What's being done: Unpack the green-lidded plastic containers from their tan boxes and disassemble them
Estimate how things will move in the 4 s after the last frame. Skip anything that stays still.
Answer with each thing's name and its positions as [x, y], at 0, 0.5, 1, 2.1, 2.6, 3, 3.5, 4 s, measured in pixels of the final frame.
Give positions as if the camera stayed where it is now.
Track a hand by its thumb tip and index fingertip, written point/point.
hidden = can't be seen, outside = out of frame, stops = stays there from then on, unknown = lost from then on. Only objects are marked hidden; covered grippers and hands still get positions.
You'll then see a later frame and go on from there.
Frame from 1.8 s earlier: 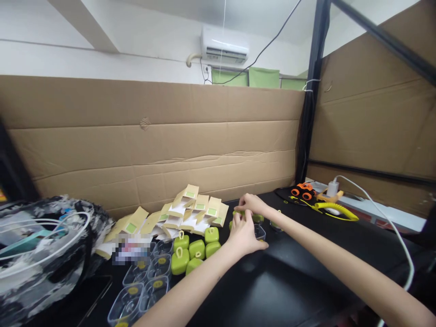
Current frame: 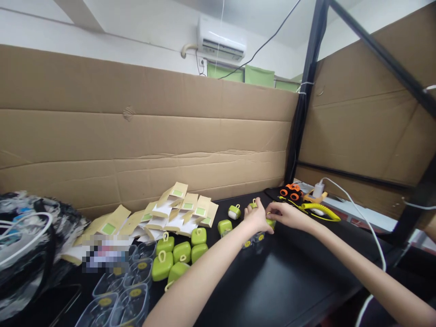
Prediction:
green lid with loop: [270, 222] [277, 197] [246, 199] hidden [216, 308] [231, 247] [243, 202] [240, 220]
pale pink oval insert: hidden hidden [239, 203] hidden hidden hidden [217, 307] [228, 285]
left hand: [273, 234]/[259, 201] [274, 238]/[259, 200] [235, 198]/[253, 215] [212, 302]/[210, 272] [220, 301]/[215, 289] [224, 322]/[216, 289] [217, 307]/[221, 295] [230, 296]/[234, 275]
right hand: [267, 216]/[266, 217] [280, 193]/[280, 194] [253, 196]/[252, 196] unknown

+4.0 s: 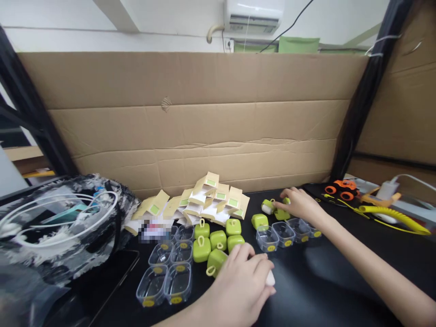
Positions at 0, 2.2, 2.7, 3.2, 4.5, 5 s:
green lid with loop: [268, 206] [252, 276] [263, 204] [260, 207] stops
green lid with loop: [233, 227] [233, 227] [233, 227] [233, 227] [243, 283] [241, 279]
pale pink oval insert: [270, 279] hidden [263, 264] stops
white oval insert: [266, 210] hidden [256, 285] [260, 287] hidden hidden
left hand: [273, 291]/[275, 270] [246, 300]/[253, 280] [269, 306]/[259, 271] [258, 292]/[258, 272] [262, 300]/[259, 269] [255, 289]/[257, 274]
right hand: [273, 202]/[278, 200] [266, 314]/[249, 292] [263, 213]/[270, 208] [246, 236]/[224, 229] [258, 302]/[222, 284] [246, 303]/[223, 303]

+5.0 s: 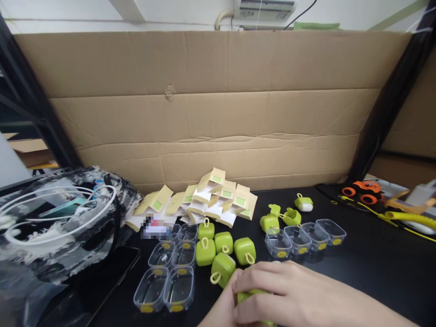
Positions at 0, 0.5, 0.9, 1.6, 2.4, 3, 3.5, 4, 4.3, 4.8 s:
green lid with loop: [253, 300] [277, 265] [305, 203] stops
green lid with loop: [245, 251] [245, 251] [245, 251] [245, 248] [258, 276] [254, 299] [261, 285] [252, 237] stops
green lid with loop: [223, 270] [223, 270] [223, 270] [223, 270] [223, 270] [223, 270] [223, 270] [223, 270] [220, 274] [232, 240]
white oval insert: hidden hidden [248, 308] [245, 291] hidden hidden hidden [220, 299] stops
pale pink oval insert: hidden hidden hidden hidden [248, 291] [246, 307] [242, 312] [214, 294] [203, 290] [209, 296]
left hand: [267, 306]/[268, 287] [261, 322]/[265, 325] [245, 326]/[255, 294] [234, 302]/[244, 283] [241, 253]/[261, 274] [271, 305]/[264, 283] [271, 305]/[264, 278] [208, 310]/[224, 296] [191, 303]/[206, 285] [201, 314]/[208, 301]
right hand: outside [282, 269]/[263, 238] [304, 201]/[310, 198] [247, 249]/[246, 241] [267, 275]/[255, 265] outside/[222, 300] [270, 307]/[247, 253] [255, 245]/[245, 230] [223, 287]/[225, 262] [241, 238]/[234, 222]

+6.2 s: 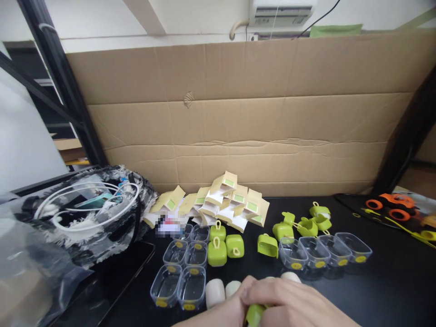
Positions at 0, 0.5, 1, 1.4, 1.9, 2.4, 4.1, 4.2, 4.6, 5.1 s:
green lid with loop: hidden hidden [278, 255] [274, 211] [276, 215] stops
green lid with loop: [235, 246] [235, 246] [235, 246] [235, 246] [235, 246] [235, 246] [261, 310] [284, 299] [291, 195] [296, 212]
pale pink oval insert: [291, 278] [291, 278] [291, 278] [291, 278] [292, 293] hidden [334, 303] stops
pale pink oval insert: hidden hidden [248, 316] [250, 261] [255, 291] stops

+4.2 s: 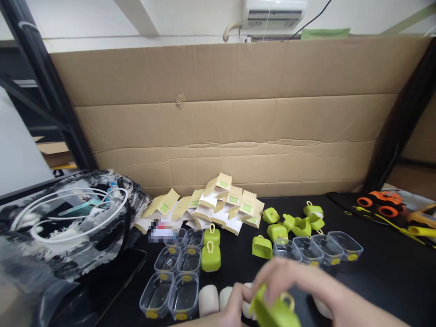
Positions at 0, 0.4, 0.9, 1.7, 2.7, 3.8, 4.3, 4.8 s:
green lid with loop: [274, 309] [285, 196] [290, 214] stops
green lid with loop: [211, 257] [211, 257] hidden hidden [245, 262] hidden outside outside
pale pink oval insert: [323, 306] [323, 306] [325, 305] [247, 275] hidden [249, 269] stops
white oval insert: hidden [233, 261] [236, 268] [233, 274] hidden [233, 273] stops
left hand: outside/[249, 310] [234, 274]/[239, 252] [235, 278]/[239, 267] [236, 279]/[240, 264] [227, 245]/[249, 261] [256, 304]/outside outside/[267, 309] [232, 289]/outside
right hand: outside/[269, 309] [279, 198]/[283, 193] [329, 315]/[312, 300] [251, 262]/[250, 271] [256, 278]/[251, 250] unknown

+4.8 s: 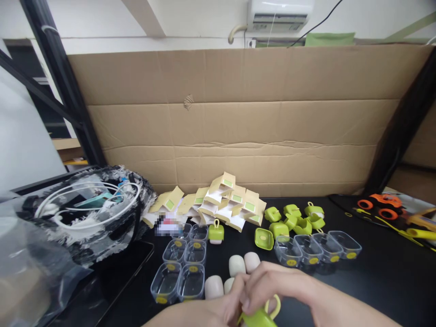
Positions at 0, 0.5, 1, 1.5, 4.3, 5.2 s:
green lid with loop: [260, 319] [266, 209] [265, 219] stops
green lid with loop: [217, 233] [217, 233] [217, 233] [215, 226] hidden [294, 200]
pale pink oval insert: hidden [219, 252] [219, 263] [219, 268] stops
left hand: [238, 275]/[256, 314] [224, 264]/[223, 246] [215, 271]/[225, 256] [221, 263]/[220, 268] [222, 247]/[226, 246] [222, 243]/[225, 241]
right hand: outside [261, 211]/[265, 202] [229, 230]/[225, 225] [220, 234]/[217, 224] unknown

